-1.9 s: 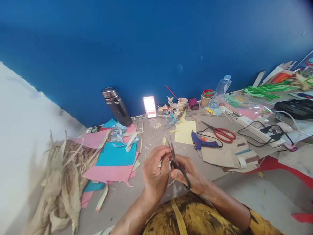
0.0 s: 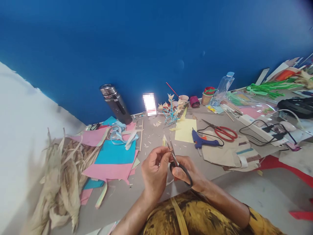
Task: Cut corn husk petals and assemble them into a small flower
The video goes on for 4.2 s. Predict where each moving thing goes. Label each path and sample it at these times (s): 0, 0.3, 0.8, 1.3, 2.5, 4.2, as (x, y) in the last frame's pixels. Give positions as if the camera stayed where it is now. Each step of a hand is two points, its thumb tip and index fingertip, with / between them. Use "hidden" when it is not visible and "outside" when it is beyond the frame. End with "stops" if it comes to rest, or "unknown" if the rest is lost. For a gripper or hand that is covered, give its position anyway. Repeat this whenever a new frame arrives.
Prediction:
black-handled scissors: (175, 161) (173, 161) (174, 159) (179, 161) (177, 165) (181, 161)
left hand: (167, 153)/(168, 151) (167, 151)/(168, 151) (168, 146)/(167, 146) (162, 154)/(163, 155) (167, 156)/(166, 164) (135, 196)/(136, 215)
right hand: (175, 170)/(173, 173) (170, 170)/(172, 172) (172, 167)/(174, 172) (190, 160)/(180, 177) (187, 171)/(177, 185) (195, 160)/(178, 179)

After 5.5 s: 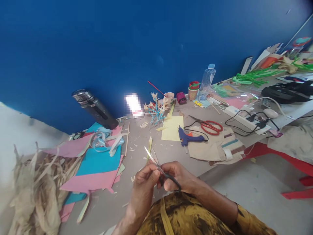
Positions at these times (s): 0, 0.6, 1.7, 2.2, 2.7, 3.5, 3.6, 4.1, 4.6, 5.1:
black-handled scissors: (160, 170) (162, 173) (146, 167) (147, 169) (142, 167) (144, 167) (143, 166) (145, 165) (145, 166) (142, 164)
red-handled scissors: (206, 125) (206, 125) (206, 126) (218, 118) (204, 131) (170, 162) (170, 167) (171, 164) (171, 148) (174, 156)
left hand: (159, 170)/(160, 176) (161, 176)/(162, 178) (151, 168)/(152, 171) (148, 165)/(148, 170) (143, 163)/(142, 169) (143, 163)/(143, 171) (143, 162)/(142, 171) (145, 162)/(144, 170) (145, 163)/(144, 170) (141, 162)/(141, 171)
right hand: (167, 190)/(162, 185) (171, 197)/(176, 188) (206, 123)/(203, 121) (213, 113)/(214, 114) unknown

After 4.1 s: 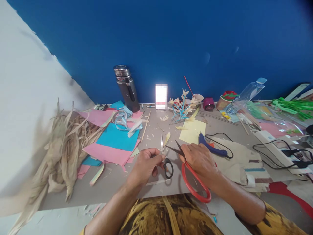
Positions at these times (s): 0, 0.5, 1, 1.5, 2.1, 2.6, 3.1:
black-handled scissors: (164, 157) (164, 158) (164, 156) (155, 158) (164, 160) (166, 159) (160, 153)
red-handled scissors: (189, 166) (191, 150) (195, 159) (198, 161) (190, 151) (190, 145) (190, 150)
left hand: (165, 155)/(161, 161) (165, 155)/(161, 162) (164, 153)/(161, 162) (159, 154)/(157, 162) (168, 160)/(165, 171) (170, 153)/(164, 157) (163, 147)/(160, 153)
right hand: (183, 152)/(186, 154) (187, 143)/(191, 144) (175, 150)/(176, 152) (175, 152)/(174, 152) (170, 146)/(176, 158) (168, 142)/(175, 149) (172, 143)/(177, 151)

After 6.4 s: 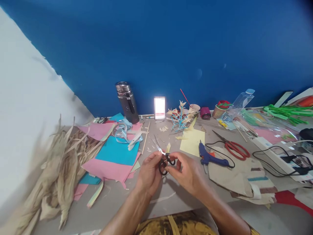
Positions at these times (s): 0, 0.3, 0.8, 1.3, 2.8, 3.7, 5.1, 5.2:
black-handled scissors: (164, 155) (165, 159) (193, 153) (180, 167) (169, 140) (168, 142) (172, 137) (171, 138)
pale corn husk strip: hidden hidden (158, 174) (161, 173) (161, 144) (159, 159) (162, 150) (161, 148)
left hand: (165, 153)/(164, 154) (168, 152)/(162, 156) (147, 156)/(146, 154) (155, 177)/(155, 177) (165, 150)/(160, 153) (168, 156)/(164, 157) (166, 153)/(164, 155) (165, 151)/(163, 153)
right hand: (166, 168)/(166, 160) (165, 169)/(165, 172) (194, 168)/(184, 159) (179, 177)/(180, 171) (162, 149)/(165, 145) (164, 152)/(165, 149) (167, 145)/(168, 143) (165, 147)/(166, 145)

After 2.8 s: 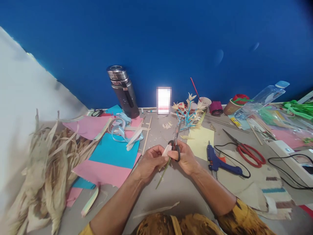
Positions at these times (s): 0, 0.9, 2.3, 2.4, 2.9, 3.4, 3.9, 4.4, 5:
black-handled scissors: (175, 143) (174, 145) (178, 140) (177, 140) (177, 140) (178, 142) (178, 138) (168, 155) (169, 155)
pale corn husk strip: (167, 151) (163, 169) (167, 158) (166, 155) (166, 152) (162, 155) (163, 145) (157, 143) (155, 146)
left hand: (170, 157)/(164, 158) (174, 163)/(168, 162) (171, 160)/(168, 160) (170, 158)/(167, 158) (171, 159)/(166, 159) (163, 155)/(161, 156) (160, 147)/(156, 149) (157, 145)/(153, 147) (151, 141)/(154, 147)
right hand: (167, 154)/(170, 148) (168, 158)/(169, 153) (173, 149)/(173, 146) (171, 152)/(171, 148) (170, 151)/(171, 147) (172, 155)/(172, 149) (174, 144)/(174, 143) (168, 163)/(170, 165) (166, 165)/(174, 165)

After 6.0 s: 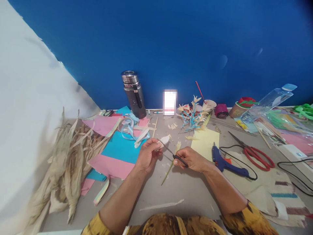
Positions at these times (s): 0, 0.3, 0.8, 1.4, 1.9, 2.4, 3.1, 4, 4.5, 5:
black-handled scissors: (175, 156) (178, 146) (184, 143) (184, 142) (174, 151) (171, 156) (171, 156) (184, 144) (184, 146) (184, 142)
pale corn husk strip: (163, 141) (164, 143) (172, 152) (171, 150) (162, 140) (158, 139) (160, 140) (171, 148) (174, 156) (172, 152)
left hand: (162, 144)/(158, 146) (166, 145)/(162, 146) (171, 148)/(173, 153) (175, 154)/(171, 154) (164, 143)/(160, 144) (160, 141)/(156, 145) (161, 143)/(157, 146) (174, 152)/(169, 154) (177, 155)/(173, 157) (172, 150)/(166, 151)
right hand: (171, 163)/(183, 167) (173, 155)/(175, 155) (175, 153)/(176, 148) (175, 150)/(177, 147) (171, 158)/(176, 163) (172, 164)/(174, 168) (167, 165)/(176, 170) (173, 152)/(176, 148) (175, 155)/(177, 153) (175, 151)/(175, 146)

